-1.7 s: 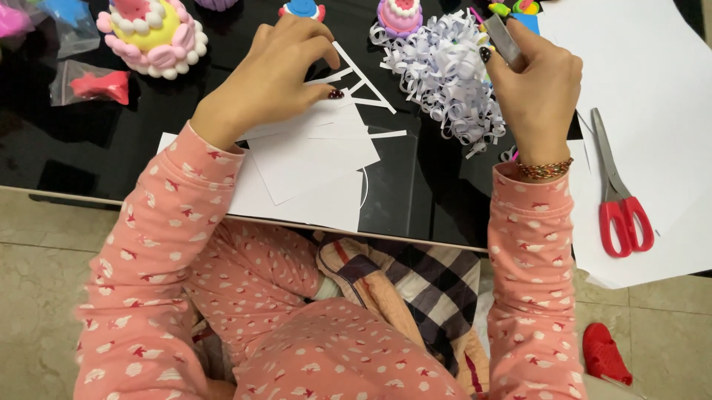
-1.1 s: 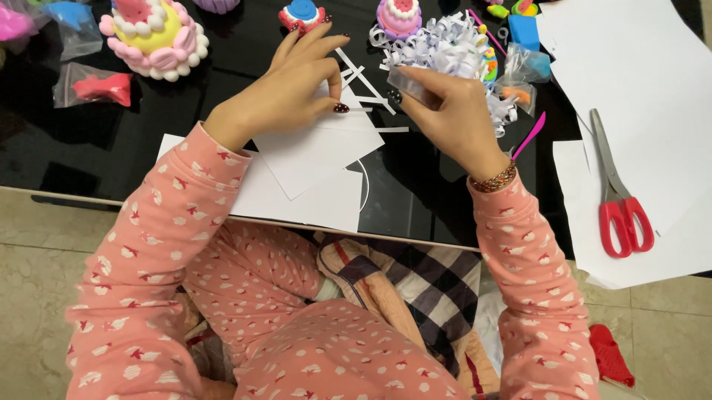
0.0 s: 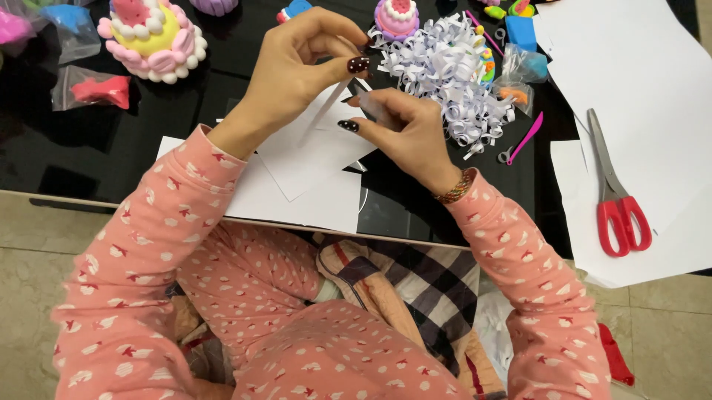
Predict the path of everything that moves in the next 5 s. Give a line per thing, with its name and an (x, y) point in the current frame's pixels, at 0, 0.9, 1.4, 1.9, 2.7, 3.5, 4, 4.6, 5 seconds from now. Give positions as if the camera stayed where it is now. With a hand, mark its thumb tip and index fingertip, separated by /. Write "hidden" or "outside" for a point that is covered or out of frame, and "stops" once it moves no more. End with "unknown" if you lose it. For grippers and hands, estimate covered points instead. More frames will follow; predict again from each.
small clear plastic ruler: (373, 107) (485, 44) (430, 66) (384, 86) hidden hidden hidden (424, 91) (488, 37)
white paper strip: (327, 107) (419, 55) (416, 88) (409, 118) (375, 69) (394, 61) (356, 27) (386, 98) hidden
left hand: (358, 71)/(358, 40) (369, 93)/(370, 98) (367, 85)/(368, 91) (365, 90)/(372, 96) (362, 71)/(364, 79) (368, 96)/(372, 102) (344, 55)/(345, 64) (369, 101)/(368, 111) (328, 94)/(328, 73)
right hand: (357, 125)/(355, 105) (441, 55)/(440, 52) (401, 86)/(380, 57) (393, 118)/(378, 66) (452, 52)/(440, 9) (417, 77)/(411, 34) (463, 60)/(416, 48) (393, 101)/(392, 85) (478, 48)/(481, 30)

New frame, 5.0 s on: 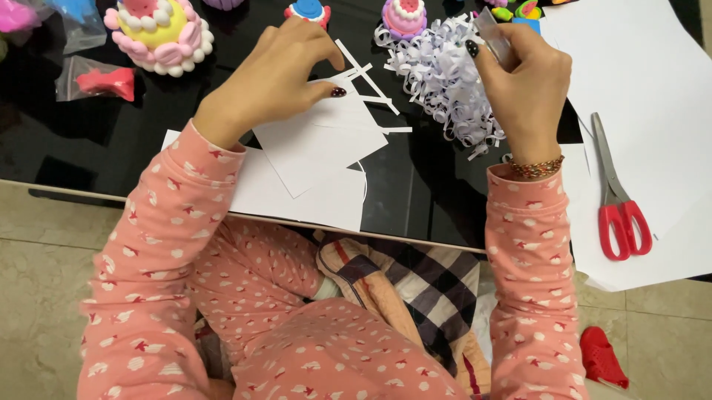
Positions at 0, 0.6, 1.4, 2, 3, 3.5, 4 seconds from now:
small clear plastic ruler: (495, 39) (446, 59) (404, 83) (391, 82) (474, 36) (470, 42) (478, 40)
white paper strip: (354, 73) (351, 77) (350, 68) (362, 90) (377, 68) (378, 75) (401, 62)
left hand: (333, 92)/(334, 71) (323, 92)/(319, 92) (335, 75)/(343, 66) (353, 94)/(354, 83) (329, 54)/(337, 49) (324, 12)/(370, 71) (359, 77)/(371, 95)
right hand: (484, 49)/(488, 31) (443, 71)/(442, 35) (397, 94)/(392, 68) (376, 92)/(373, 82) (439, 57)/(439, 49) (440, 54)/(441, 53) (448, 52)/(449, 50)

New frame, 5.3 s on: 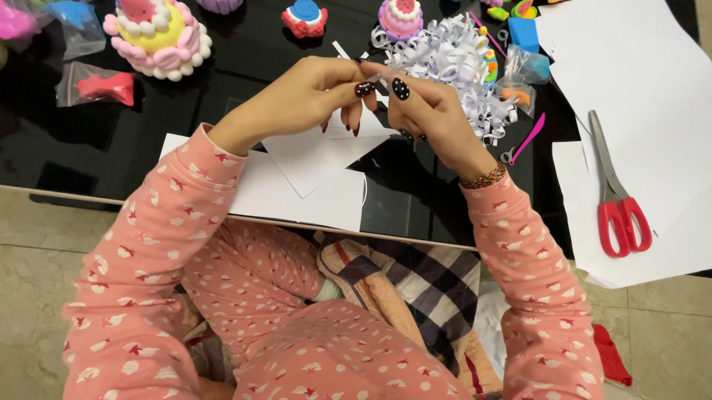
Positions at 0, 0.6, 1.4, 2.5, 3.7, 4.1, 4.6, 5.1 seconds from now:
small clear plastic ruler: hidden hidden hidden (493, 33) (466, 112) (445, 119) (406, 140) (407, 98)
white paper strip: (389, 71) (386, 84) (364, 88) (447, 46) hidden hidden hidden hidden
white paper strip: hidden hidden hidden hidden hidden hidden (379, 119) (373, 106)
small square white paper sheet: (325, 139) (325, 139) (325, 139) (325, 139) (325, 139) (325, 139) (315, 128) (310, 135)
left hand: (361, 87)/(368, 108) (357, 107)/(364, 128) (356, 92)/(362, 110) (359, 74)/(370, 87) (335, 100)/(325, 87) (328, 92)/(318, 73) (306, 112)/(292, 108) (354, 111)/(363, 99)
right hand: (397, 89)/(370, 74) (492, 26)/(472, 56) (396, 108)/(374, 69) (463, 48)/(466, 40) (463, 122)/(464, 101) (442, 128)/(443, 103) (405, 147)/(396, 117) (391, 96)/(382, 103)

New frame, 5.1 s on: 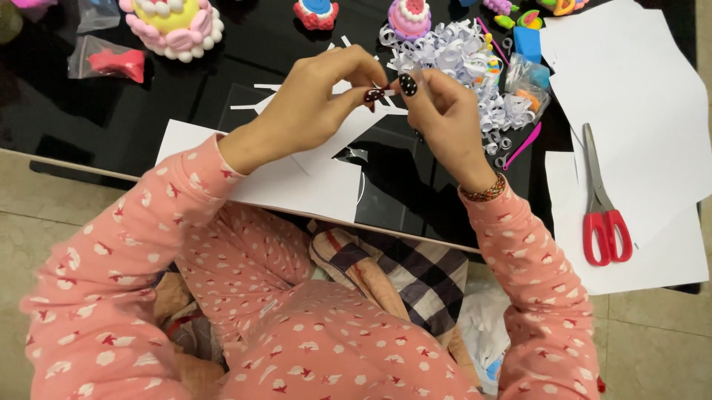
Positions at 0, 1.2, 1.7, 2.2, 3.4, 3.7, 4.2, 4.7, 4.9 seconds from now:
small clear plastic ruler: (423, 89) hidden hidden hidden hidden (529, 39) (445, 74) (403, 112) (396, 114)
white paper strip: (388, 93) (412, 16) (441, 50) (400, 89) (420, 75) hidden hidden hidden hidden
white paper strip: hidden (403, 104) (403, 104) (403, 104) (403, 104) (403, 104) (403, 104) (392, 102) (385, 106)
left hand: (370, 97)/(380, 85) (366, 69)/(368, 67) (378, 91)/(380, 92) (376, 100)/(381, 100) (378, 97)/(381, 99) (348, 84)/(345, 48) (357, 101)/(364, 51) (359, 107)/(368, 78) (364, 111)/(381, 92)
right hand: (407, 85)/(397, 92) (480, 54)/(441, 19) (410, 93)/(387, 65) (412, 96)/(400, 60) (442, 78)/(441, 65) (519, 52)/(523, 40) (437, 86)/(433, 63) (413, 120)/(412, 115) (408, 124)/(407, 121)

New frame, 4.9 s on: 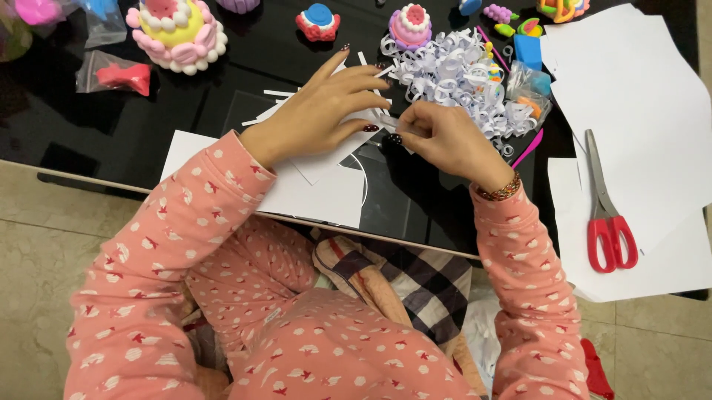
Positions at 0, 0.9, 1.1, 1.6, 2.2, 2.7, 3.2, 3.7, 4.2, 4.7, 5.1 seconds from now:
small clear plastic ruler: (396, 127) (485, 68) (428, 92) hidden hidden hidden hidden hidden (426, 108) (505, 59) (438, 89)
white paper strip: (385, 120) (418, 82) (406, 48) (432, 67) (416, 117) (399, 99) (394, 105) (402, 83) (390, 112) hidden hidden
left hand: (364, 125)/(381, 106) (364, 106)/(380, 107) (374, 92)/(381, 100) (375, 104)/(382, 109) (376, 105)/(377, 111) (371, 105)/(375, 112) (376, 111)/(374, 116) (372, 105)/(370, 112) (374, 122)/(374, 129) (317, 54)/(327, 48) (328, 97)/(301, 63)
right hand: (408, 137)/(407, 133) (454, 78)/(455, 67) (431, 90)/(403, 65) (404, 107)/(385, 82) (397, 115)/(386, 82) (527, 44)/(515, 6) (403, 122)/(389, 87) (448, 85)/(421, 56) (399, 127)/(392, 97) (493, 74)/(502, 46) (433, 102)/(431, 67)

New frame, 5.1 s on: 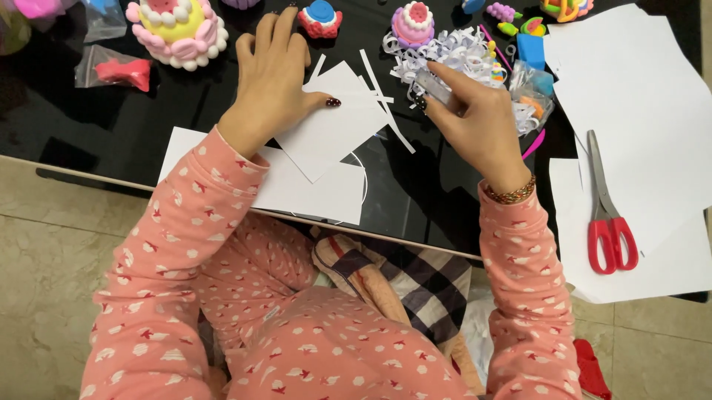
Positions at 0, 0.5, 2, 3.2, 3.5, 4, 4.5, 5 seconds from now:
small clear plastic ruler: (438, 90) (416, 103) (424, 70) hidden hidden hidden hidden hidden
white paper strip: (318, 67) (346, 70) (392, 55) (400, 64) (399, 68) (382, 71) (383, 24) (395, 84)
left hand: (329, 98)/(302, 64) (307, 62)/(304, 66) (366, 76)/(369, 83) (371, 83)/(374, 88) (372, 92)/(378, 102) (365, 80)/(378, 85) (353, 58)/(359, 67) (370, 88)/(376, 100)
right hand: (432, 103)/(431, 67) (415, 116)/(408, 80) (431, 73)/(406, 42) (411, 83)/(396, 49) (424, 75)/(417, 36) (395, 109)/(378, 56) (417, 99)/(396, 57) (396, 87)/(377, 61)

